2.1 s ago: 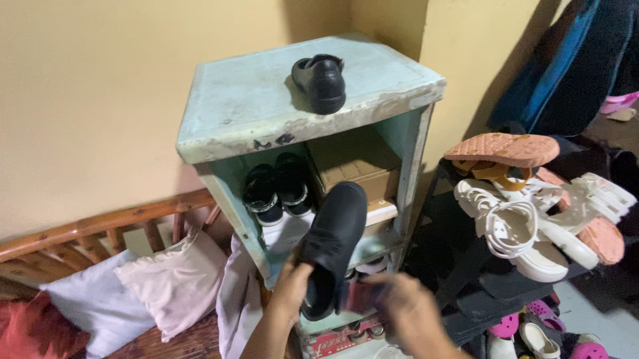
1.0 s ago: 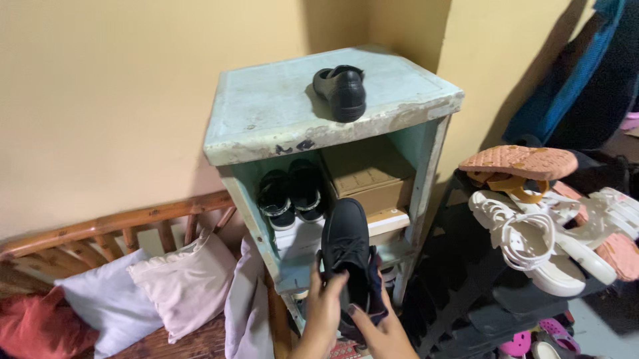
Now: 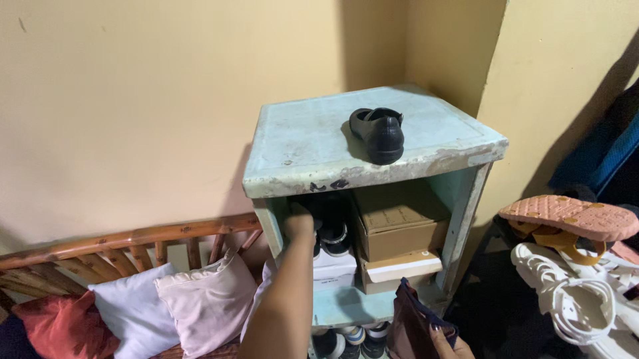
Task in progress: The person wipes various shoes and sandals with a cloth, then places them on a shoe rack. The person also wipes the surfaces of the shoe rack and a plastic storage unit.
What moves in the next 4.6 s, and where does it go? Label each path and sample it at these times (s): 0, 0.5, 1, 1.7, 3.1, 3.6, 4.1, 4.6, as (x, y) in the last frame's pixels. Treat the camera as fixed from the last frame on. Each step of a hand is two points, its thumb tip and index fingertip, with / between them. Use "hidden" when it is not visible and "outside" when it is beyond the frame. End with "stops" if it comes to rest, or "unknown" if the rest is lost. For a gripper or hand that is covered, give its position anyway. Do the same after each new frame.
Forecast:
black lace-up shoe: hidden hidden hidden outside outside outside (414, 272) (407, 288)
navy and red cloth: (417, 324) (415, 328) (410, 335) (510, 308) outside outside (538, 288) (426, 337)
left hand: (299, 204)/(300, 215) (304, 206)/(293, 215) (314, 221)/(299, 210) (426, 271)/(411, 237) (581, 356)/(559, 279) (606, 331)/(548, 248) (421, 321)/(408, 281) outside/(404, 319)
right hand: (434, 320)/(428, 316) (430, 322)/(424, 320) (429, 330)/(423, 327) (558, 340)/(568, 304) outside outside (546, 293)/(538, 279) outside

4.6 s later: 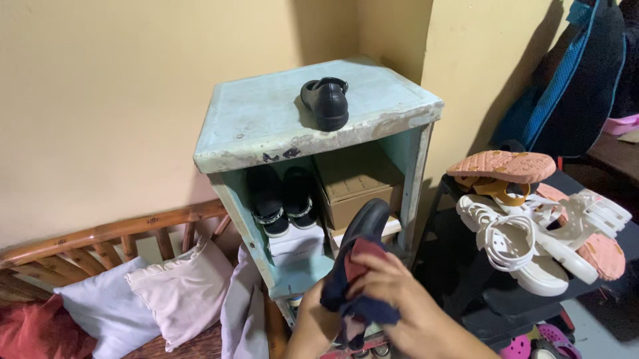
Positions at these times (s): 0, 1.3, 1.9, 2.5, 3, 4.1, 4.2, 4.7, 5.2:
black lace-up shoe: (357, 249) (360, 286) (347, 275) (335, 280) (309, 261) (327, 269) (329, 269) (323, 265) (329, 261)
navy and red cloth: (365, 284) (392, 203) (401, 230) (350, 223) (315, 337) (320, 310) (326, 316) (371, 262) (361, 252)
left hand: (363, 313)/(355, 276) (344, 337)/(344, 286) (321, 319)/(348, 298) (301, 288)/(346, 283) (284, 268)/(310, 263) (335, 258)/(353, 257) (335, 268)/(351, 269) (320, 283)/(323, 291) (317, 287)/(324, 292)
right hand: (359, 313)/(353, 308) (401, 217)/(386, 213) (416, 243)/(408, 228) (365, 262)/(354, 226) (333, 350)/(319, 343) (349, 352)/(317, 315) (349, 346)/(320, 319) (373, 278)/(364, 254) (363, 276)/(351, 252)

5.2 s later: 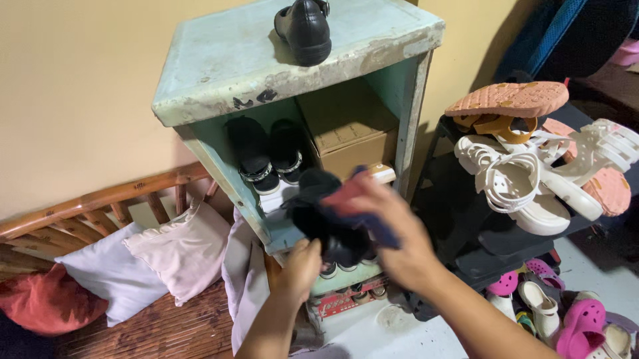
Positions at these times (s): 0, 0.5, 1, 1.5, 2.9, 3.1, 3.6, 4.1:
black lace-up shoe: (327, 217) (342, 226) (323, 213) (316, 203) (311, 207) (298, 181) (285, 144) (285, 150)
navy and red cloth: (359, 207) (381, 207) (362, 247) (381, 236) (340, 289) (322, 267) (305, 199) (310, 196)
left hand: (317, 244)/(324, 249) (326, 252)/(326, 261) (306, 238)/(308, 238) (299, 234)/(297, 239) (298, 232)/(299, 237) (287, 205)/(287, 211) (274, 147)/(264, 140) (273, 146)/(265, 146)
right hand: (363, 232)/(349, 208) (396, 203)/(393, 214) (372, 250)/(353, 226) (404, 213)/(395, 225) (348, 285)/(337, 229) (321, 253)/(308, 204) (295, 169)/(297, 139) (289, 159)/(297, 143)

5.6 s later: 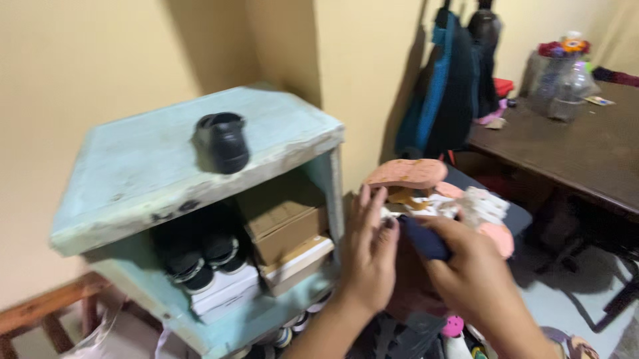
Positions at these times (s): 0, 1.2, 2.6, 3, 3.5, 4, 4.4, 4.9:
navy and red cloth: (419, 264) (531, 283) (423, 260) (438, 233) (429, 256) (386, 214) (378, 218) (345, 243)
pink sandal with orange straps and bow: (405, 177) (388, 176) (348, 237) (338, 250) (379, 298) (346, 274) (323, 260) (265, 200)
left hand: (391, 225)/(381, 191) (431, 179)/(413, 152) (343, 242)/(359, 209) (294, 262)/(329, 228) (370, 303)/(366, 280) (328, 286)/(335, 276) (263, 299)/(271, 281) (218, 218)/(225, 220)
right hand: (431, 255)/(421, 221) (527, 266)/(531, 242) (452, 295)/(425, 242) (446, 267)/(438, 212) (445, 269)/(427, 221) (392, 248)/(381, 233) (371, 238)/(360, 240) (358, 245)/(349, 239)

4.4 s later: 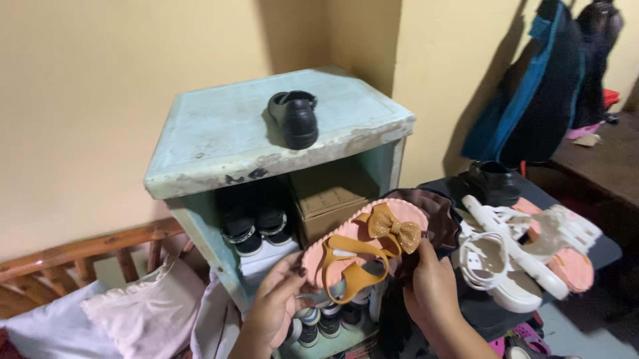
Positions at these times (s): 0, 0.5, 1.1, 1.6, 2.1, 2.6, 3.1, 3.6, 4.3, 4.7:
navy and red cloth: (429, 217) (389, 236) (401, 271) (394, 278) (412, 262) outside (586, 269) (598, 264) outside outside
pink sandal with orange straps and bow: (361, 249) (312, 180) hidden hidden hidden hidden hidden hidden hidden hidden
pink sandal with orange straps and bow: (561, 255) (561, 255) (561, 255) (561, 255) (561, 255) (561, 255) (561, 255) (558, 242) (606, 241) outside
left hand: (302, 269)/(311, 255) (272, 188)/(278, 192) (281, 127)/(278, 130) (313, 156)/(298, 153) (382, 231)/(375, 194) (531, 308)/(530, 234) (516, 308)/(524, 244) (496, 283)/(523, 240) (548, 297)/(543, 239) (522, 282)/(504, 223)
right hand: (418, 236)/(406, 236) (403, 240)/(393, 233) (414, 276)/(418, 260) (406, 285)/(405, 269) (416, 288)/(402, 236) outside (564, 301)/(593, 242) (600, 288)/(606, 256) outside outside

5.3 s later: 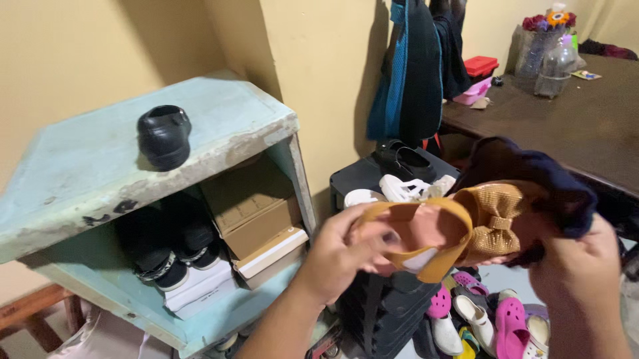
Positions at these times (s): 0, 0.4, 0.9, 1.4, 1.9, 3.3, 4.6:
navy and red cloth: (534, 189) (398, 226) (322, 272) (271, 264) (241, 285) (277, 248) (276, 220)
pink sandal with orange straps and bow: (454, 229) (428, 215) (353, 200) (269, 237) (243, 266) (253, 221) (250, 201)
left hand: (378, 229)/(386, 205) (343, 235)/(352, 224) (283, 261)/(303, 248) (222, 294)/(236, 279) (218, 317)/(214, 290) (238, 249)/(204, 228) (235, 214)/(232, 210)
right hand: (539, 220)/(543, 207) (403, 262)/(387, 219) (311, 309)/(312, 266) (279, 305)/(267, 270) (273, 290)/(242, 261) (277, 239)/(260, 218) (274, 203)/(269, 192)

